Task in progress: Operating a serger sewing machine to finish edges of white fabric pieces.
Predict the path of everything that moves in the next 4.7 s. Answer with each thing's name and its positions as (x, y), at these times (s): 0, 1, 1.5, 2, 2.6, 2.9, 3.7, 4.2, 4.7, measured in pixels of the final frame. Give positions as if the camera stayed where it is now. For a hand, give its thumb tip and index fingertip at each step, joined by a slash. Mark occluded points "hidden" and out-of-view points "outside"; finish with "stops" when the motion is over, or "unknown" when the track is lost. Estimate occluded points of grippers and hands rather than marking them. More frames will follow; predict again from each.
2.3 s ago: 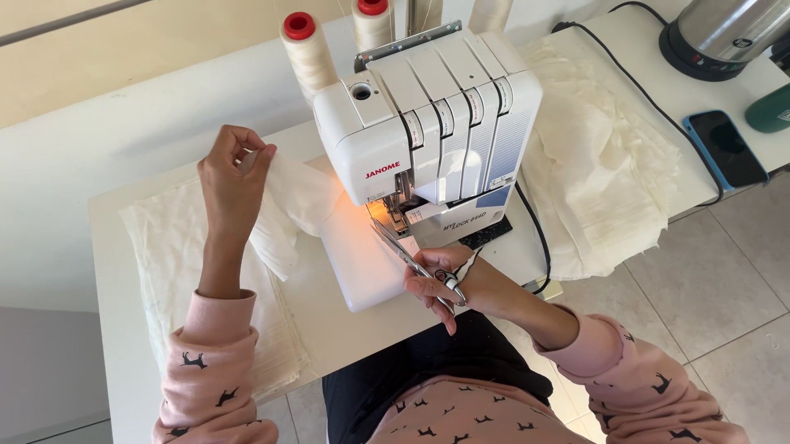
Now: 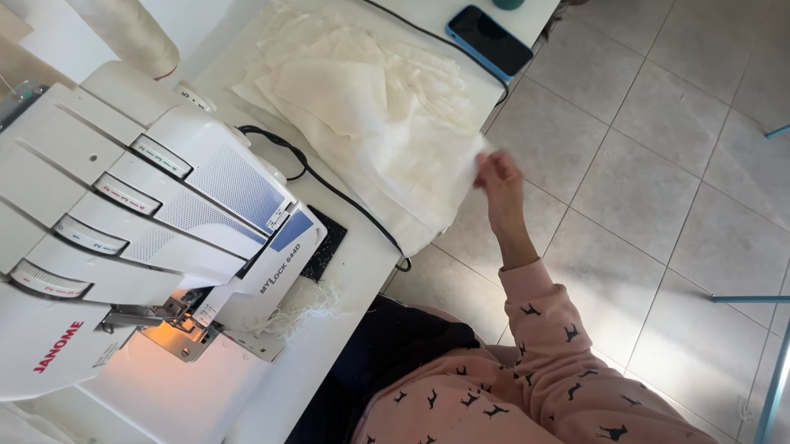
white fabric piece: (413, 154) outside (351, 51) (405, 408) (508, 253) (525, 171) (367, 123) (363, 84) (368, 242)
right hand: (480, 156)/(478, 164) outside (405, 110)/(399, 101) (426, 421)/(393, 366) (650, 182)/(643, 184) (693, 144)/(687, 145) (421, 164)/(426, 142) (357, 156)/(345, 117) (345, 352)/(323, 350)

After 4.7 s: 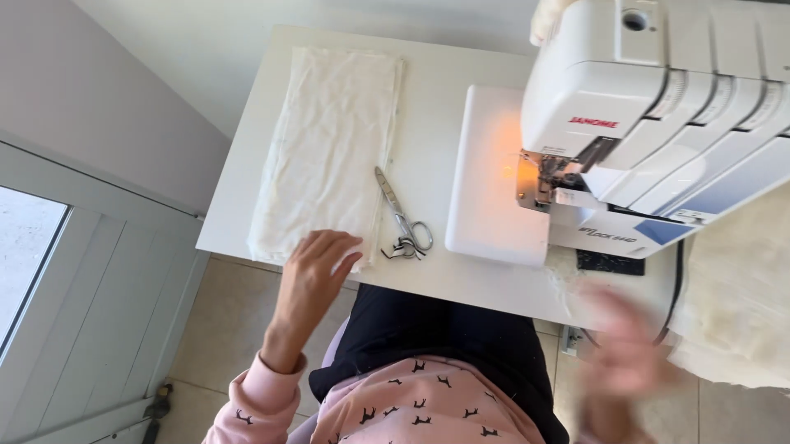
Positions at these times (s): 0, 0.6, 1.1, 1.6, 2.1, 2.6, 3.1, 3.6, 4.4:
metal scissors: (400, 220) (420, 201) (429, 187) stops
white fabric piece: (327, 154) (327, 154) (330, 152) (340, 157) (454, 344) (476, 296) (491, 261) (495, 262) (481, 241)
left hand: (363, 259)/(364, 241) (328, 254)/(345, 242) (335, 252)/(343, 247) (302, 189)/(307, 194) (459, 366)/(445, 373) (533, 198)/(534, 195) (534, 183)/(528, 187) (534, 193)/(532, 194) (492, 162)/(493, 147)
right hand: (611, 311)/(614, 292) (408, 248)/(414, 212) (407, 248)/(414, 209) (409, 248)/(416, 209) (470, 321)/(490, 270) (564, 279)/(571, 248) (565, 267)/(559, 242) (570, 268)/(556, 252) (539, 255)/(533, 228)

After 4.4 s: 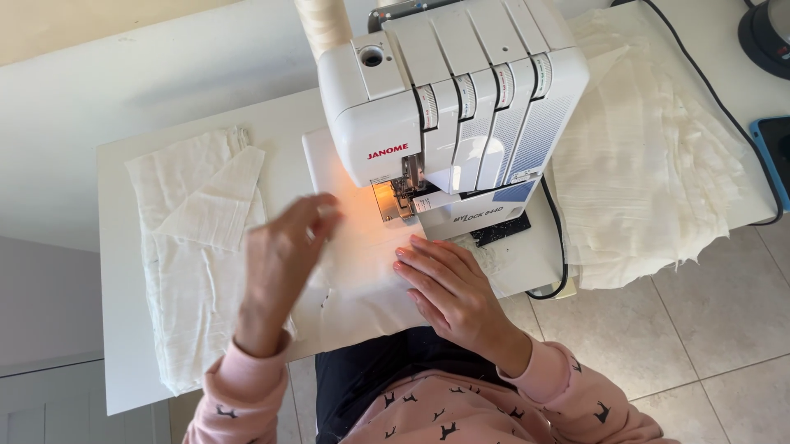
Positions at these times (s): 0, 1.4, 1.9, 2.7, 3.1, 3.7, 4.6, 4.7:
white fabric piece: (360, 290) (361, 278) (371, 283) (400, 278) (403, 278) (400, 284) (390, 288) (390, 290)
left hand: (340, 212)/(334, 198) (299, 74)/(331, 54) (358, 223)/(358, 192) (396, 258)/(407, 226) (398, 255)/(403, 220) (401, 251)/(390, 207) (393, 232)/(375, 203) (392, 230)/(374, 201)
right hand: (405, 287)/(390, 264) (386, 274)/(380, 239) (403, 299)/(392, 262) (416, 295)/(404, 270) stops

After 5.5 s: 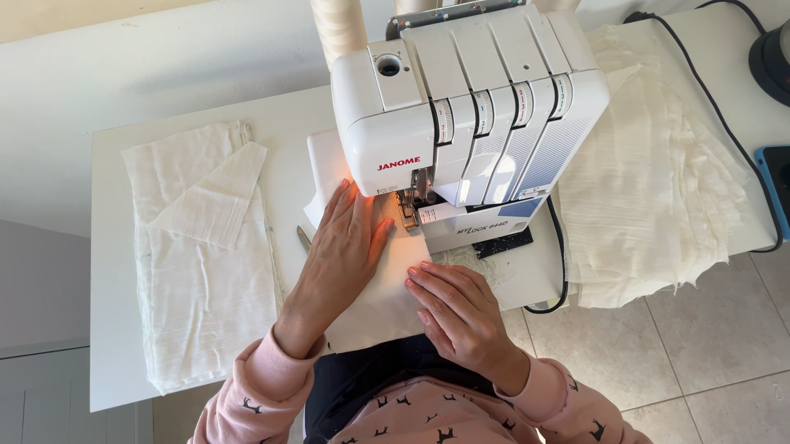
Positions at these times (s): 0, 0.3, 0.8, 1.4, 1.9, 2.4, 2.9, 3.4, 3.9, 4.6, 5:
white fabric piece: (380, 296) (380, 291) (380, 282) (371, 272) (369, 265) (378, 263) (371, 259) (368, 254) (366, 249) (366, 239) (364, 237)
left hand: (391, 222)/(374, 195) (390, 215)/(376, 208) (389, 201)/(387, 194) (384, 190)/(383, 174) (379, 180)/(382, 159) (386, 195)/(386, 179) (380, 190)/(379, 177) (374, 184)/(379, 164) (373, 175)/(376, 151) (365, 165)/(371, 134) (363, 166)/(369, 131)

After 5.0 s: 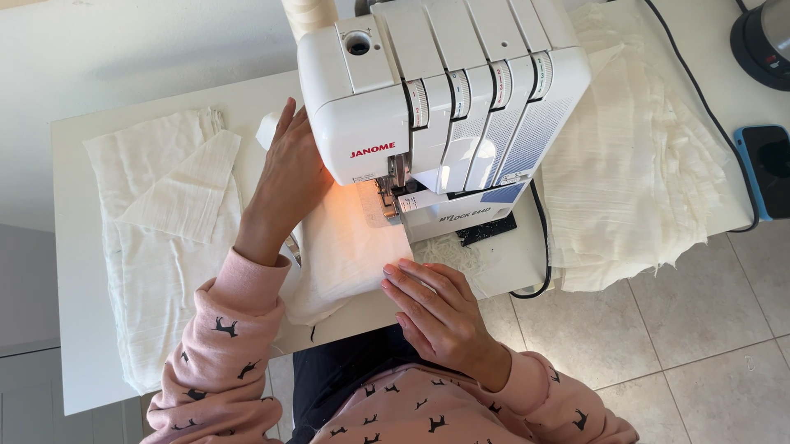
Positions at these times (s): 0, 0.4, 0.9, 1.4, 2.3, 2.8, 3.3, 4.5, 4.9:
white fabric piece: (343, 232) (352, 236) (350, 235) (346, 228) (346, 222) (359, 225) (347, 220) (333, 205) (339, 200)
left hand: (341, 156)/(347, 118) (358, 191)/(358, 171) (357, 182)/(356, 166) (347, 172)/(353, 147) (339, 160)/(349, 131) (360, 193)/(351, 191) (353, 180)/(356, 160) (317, 163)/(333, 128) (333, 151)/(350, 117)
right hand: (396, 310)/(385, 283) (397, 309)/(384, 280) (397, 309)/(384, 281) (397, 309)/(385, 281) (401, 307)/(388, 279) (399, 308)/(389, 279) (399, 300)/(389, 271) (383, 282)/(368, 248) (391, 277)/(380, 239)

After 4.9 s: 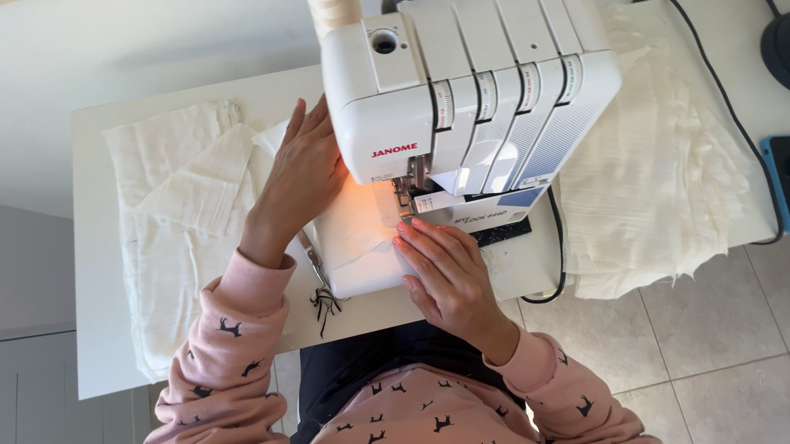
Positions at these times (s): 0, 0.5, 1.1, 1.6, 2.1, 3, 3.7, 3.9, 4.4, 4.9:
metal scissors: (314, 263) (314, 263) (314, 263) (314, 263) (316, 276) (324, 268) (369, 354) (371, 361) (389, 433) (354, 441)
white fabric piece: (351, 197) (347, 196) (292, 147) (288, 136) (284, 139) (280, 137) (263, 145) (255, 150) (308, 120) (279, 160)
left hand: (344, 146)/(361, 111) (336, 142)/(356, 106) (373, 190)/(366, 184) (375, 186)/(370, 177) (381, 210)/(376, 162) (373, 193)/(368, 154) (373, 181)/(361, 122) (366, 175)/(352, 108) (332, 117)/(324, 102) (259, 144)/(257, 139)
right hand: (403, 277)/(392, 238) (408, 267)/(395, 233) (416, 275)/(413, 246) (326, 340)/(308, 307) (312, 339)/(300, 291) (327, 340)/(317, 301) (380, 343)/(361, 321) (382, 341)/(366, 325) (394, 371)/(380, 358) (401, 390)/(362, 306)

